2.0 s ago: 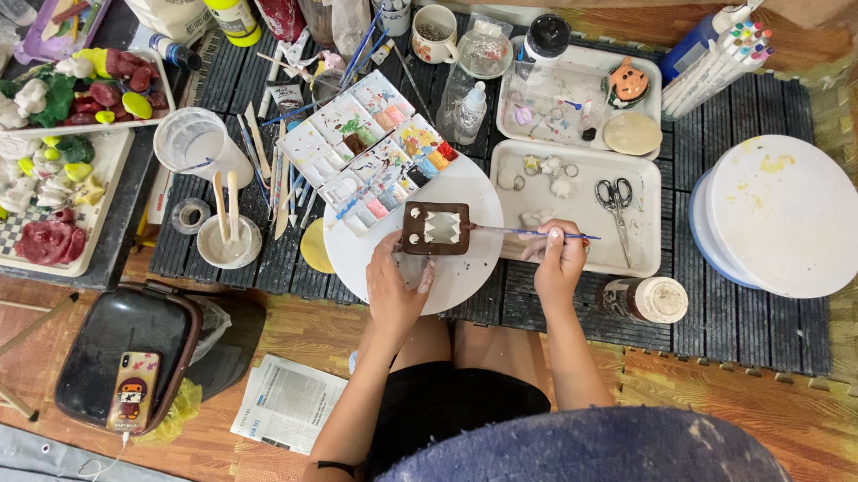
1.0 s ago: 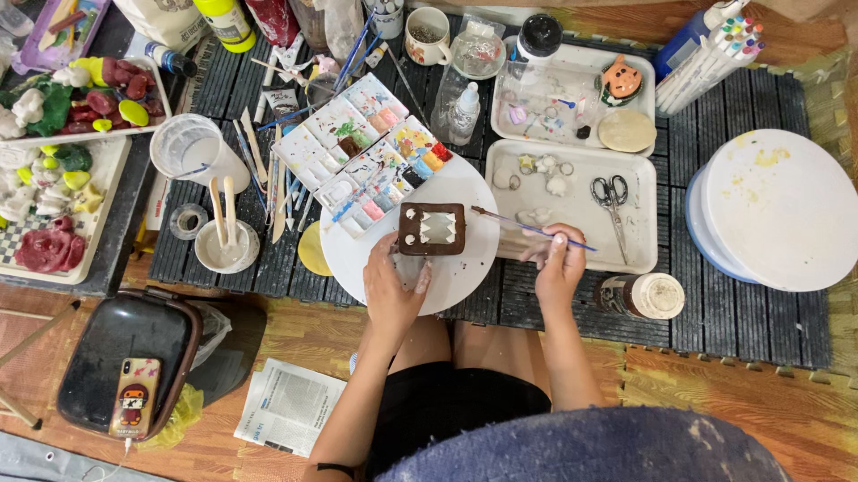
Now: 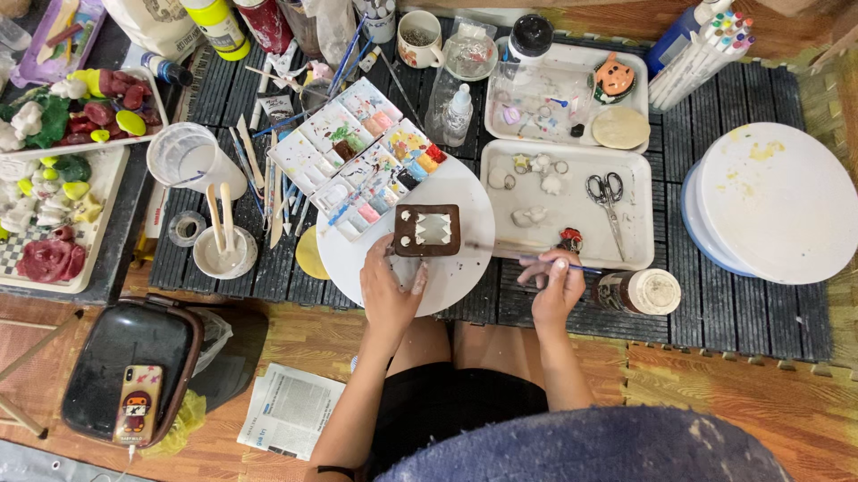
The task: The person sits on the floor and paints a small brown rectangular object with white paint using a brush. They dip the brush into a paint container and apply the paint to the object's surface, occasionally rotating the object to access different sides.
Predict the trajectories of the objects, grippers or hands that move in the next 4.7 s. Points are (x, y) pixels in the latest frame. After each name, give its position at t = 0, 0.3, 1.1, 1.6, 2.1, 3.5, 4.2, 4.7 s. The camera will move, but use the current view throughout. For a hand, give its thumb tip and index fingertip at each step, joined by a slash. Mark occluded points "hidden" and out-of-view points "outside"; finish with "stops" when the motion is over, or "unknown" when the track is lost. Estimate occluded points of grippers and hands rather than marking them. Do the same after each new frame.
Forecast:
blue-handled paintbrush: (531, 257) (522, 264) (507, 266) (512, 262) (500, 273) (524, 238) (519, 261) (529, 258)
right hand: (562, 260)/(546, 258) (541, 264)/(525, 262) (533, 260)/(516, 264) (534, 263)/(521, 262) (517, 276)/(507, 272) (545, 248)/(535, 244) (545, 257)/(531, 259) (561, 255)/(546, 257)

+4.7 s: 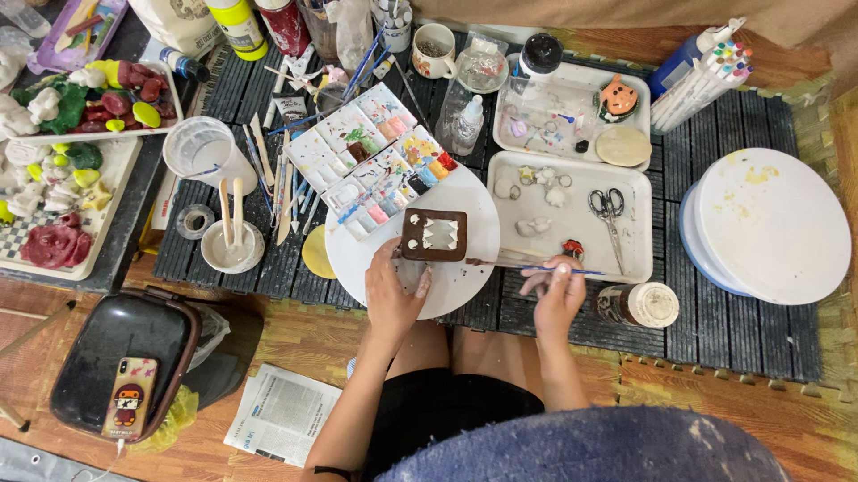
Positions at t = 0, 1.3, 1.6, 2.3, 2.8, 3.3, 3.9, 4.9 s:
blue-handled paintbrush: (534, 266) (485, 280) (473, 277) (494, 278) (496, 275) (483, 268) (501, 270) (542, 249)
left hand: (428, 272)/(397, 238) (427, 274)/(393, 241) (425, 272)/(390, 239) (423, 275)/(389, 241) (422, 277)/(385, 239) (422, 276)/(375, 239) (422, 276)/(378, 237) (413, 271)/(383, 238)
right hand: (565, 265)/(550, 266) (498, 284)/(489, 280) (486, 281)/(477, 278) (510, 282)/(502, 279) (511, 277)/(500, 274) (500, 270)/(490, 266) (517, 273)/(507, 270) (572, 245)/(562, 247)

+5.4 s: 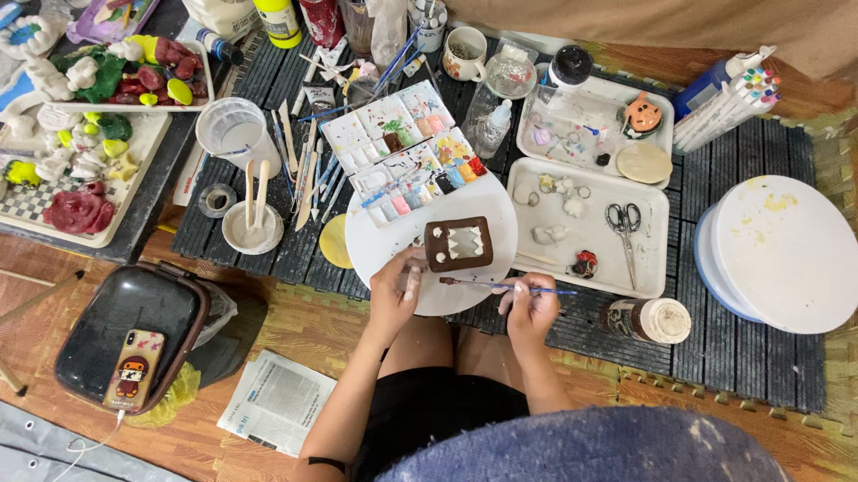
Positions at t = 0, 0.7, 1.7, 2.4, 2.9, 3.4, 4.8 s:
brown rectangular clay monster box with white teeth: (459, 244) (463, 237) (463, 239) (464, 239) (464, 240) (471, 246) (476, 256)
blue-handled paintbrush: (508, 287) (515, 282) (542, 275) (494, 308) (528, 303) (535, 310) (544, 318)
left hand: (417, 266)/(419, 244) (431, 264)/(423, 235) (430, 268)/(414, 235) (428, 269)/(413, 233) (431, 281)/(422, 235) (459, 289)/(425, 219) (463, 292)/(442, 231)
right hand: (522, 282)/(522, 281) (527, 280)/(526, 279) (551, 271)/(552, 271) (503, 309)/(502, 306) (545, 317)/(545, 308) (554, 313)/(553, 310) (560, 318)/(560, 314)

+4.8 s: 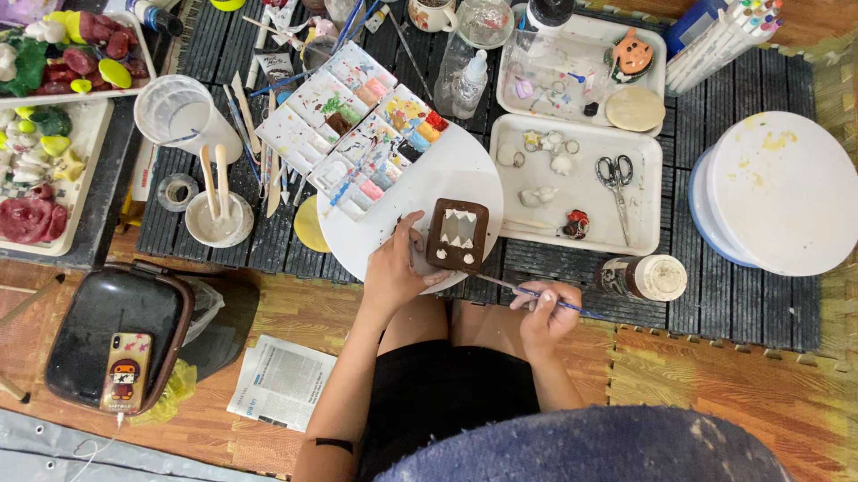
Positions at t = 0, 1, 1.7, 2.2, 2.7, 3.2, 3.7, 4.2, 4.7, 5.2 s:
blue-handled paintbrush: (534, 295) (516, 296) (545, 298) (539, 261) (502, 298) (521, 253) (510, 250) (519, 250) (520, 248) (529, 243)
right hand: (551, 294)/(551, 289) (525, 294)/(529, 287) (549, 298)/(552, 290) (541, 255)/(536, 250) (496, 285)/(494, 287) (530, 245)/(521, 245) (513, 243)/(505, 243) (523, 242)/(514, 244) (526, 241)/(516, 243) (536, 236)/(524, 238)

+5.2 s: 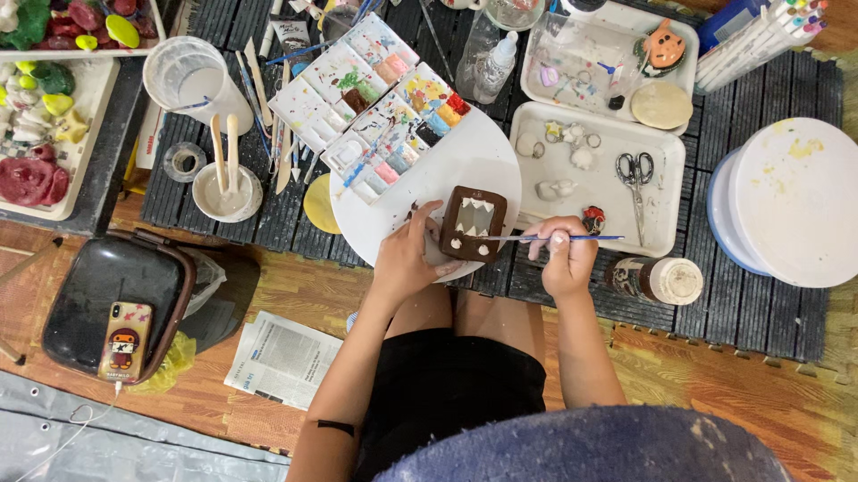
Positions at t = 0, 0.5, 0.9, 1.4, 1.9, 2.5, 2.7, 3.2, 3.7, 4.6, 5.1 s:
brown rectangular clay monster box with white teeth: (473, 224) (474, 224) (474, 223) (474, 223) (473, 222) (473, 223) (473, 223) (452, 245) (441, 245) (451, 227) (437, 215)
blue-handled paintbrush: (550, 238) (552, 235) (533, 261) (523, 291) (517, 298) (584, 268) (579, 259) (569, 260) (559, 249) (567, 260) (573, 261)
white folding paint palette: (369, 107) (369, 107) (369, 107) (369, 107) (369, 107) (369, 107) (372, 108) (420, 100) stops
left hand: (462, 264)/(436, 200) (462, 264)/(437, 201) (461, 264)/(436, 201) (462, 264)/(437, 200) (461, 264)/(437, 200) (466, 279)/(421, 232) (460, 284)/(409, 226) (461, 285)/(398, 236) (448, 278)/(383, 246) (468, 256)/(397, 213) (431, 228)/(380, 207)
right hand: (559, 233)/(545, 233) (564, 229)/(549, 233) (533, 253)/(526, 259) (517, 283)/(514, 282) (510, 290)/(509, 286) (596, 262)/(584, 261) (586, 261)/(583, 256) (567, 259)/(572, 256) (558, 256)/(564, 250) (586, 262)/(578, 261) (593, 263)/(583, 262)

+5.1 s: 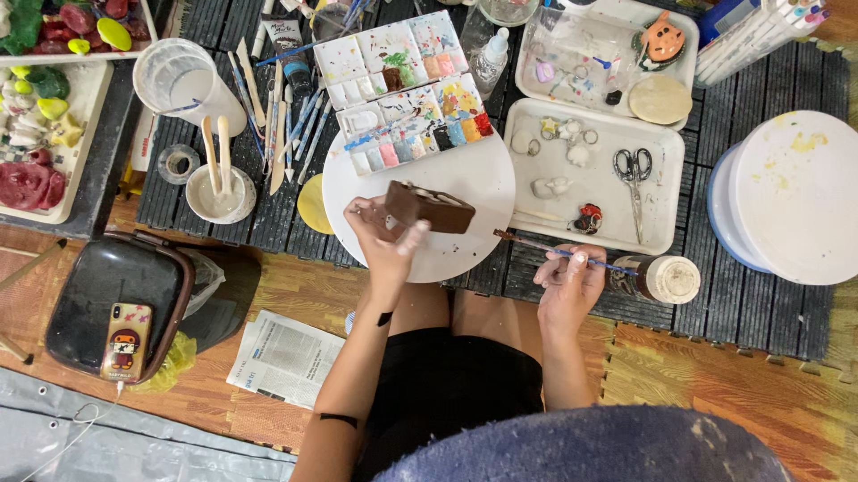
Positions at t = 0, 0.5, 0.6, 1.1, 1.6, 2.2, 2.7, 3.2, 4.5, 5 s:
brown rectangular clay monster box with white teeth: (429, 209) (431, 212) (431, 212) (421, 214) (423, 218) (423, 224) (419, 225) (420, 225) (438, 234) (437, 233)
blue-handled paintbrush: (566, 253) (559, 256) (551, 259) (515, 268) (520, 267) (505, 248) (553, 255) (529, 269) (546, 279) (542, 289)
left hand: (424, 222)/(374, 202) (378, 195)/(434, 190) (379, 197)/(431, 191) (369, 203)/(423, 195) (370, 209)/(421, 200) (368, 215)/(422, 202) (365, 213)/(417, 201) (366, 215)/(421, 201) (391, 236)/(419, 197) (390, 234)/(419, 197)
right hand: (585, 254)/(576, 254) (577, 260)/(571, 258) (571, 261)/(565, 259) (526, 270)/(525, 265) (528, 266)/(530, 263) (518, 236)/(511, 239) (563, 246)/(557, 248) (529, 266)/(527, 263) (546, 277)/(547, 271) (559, 289)/(557, 282)

